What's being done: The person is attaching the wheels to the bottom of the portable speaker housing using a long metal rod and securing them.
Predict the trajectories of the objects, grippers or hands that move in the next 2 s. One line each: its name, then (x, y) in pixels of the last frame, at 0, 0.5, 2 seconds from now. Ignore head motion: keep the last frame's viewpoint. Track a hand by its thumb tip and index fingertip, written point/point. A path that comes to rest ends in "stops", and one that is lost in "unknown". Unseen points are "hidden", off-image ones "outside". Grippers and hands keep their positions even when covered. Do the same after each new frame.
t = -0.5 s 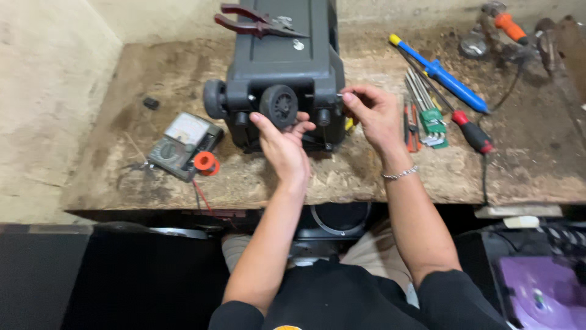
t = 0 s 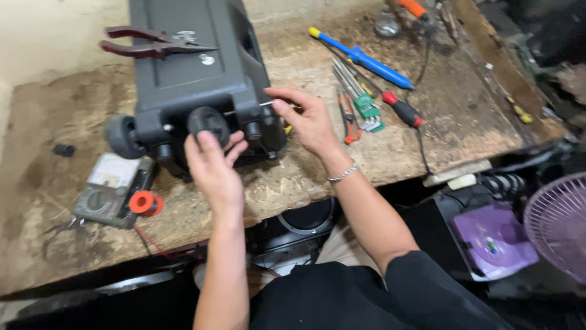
left hand: (202, 136)/(209, 127) (226, 130)/(206, 125) (224, 140)/(188, 119)
right hand: (274, 100)/(268, 88) (278, 102)/(273, 93) (267, 106)/(259, 106)

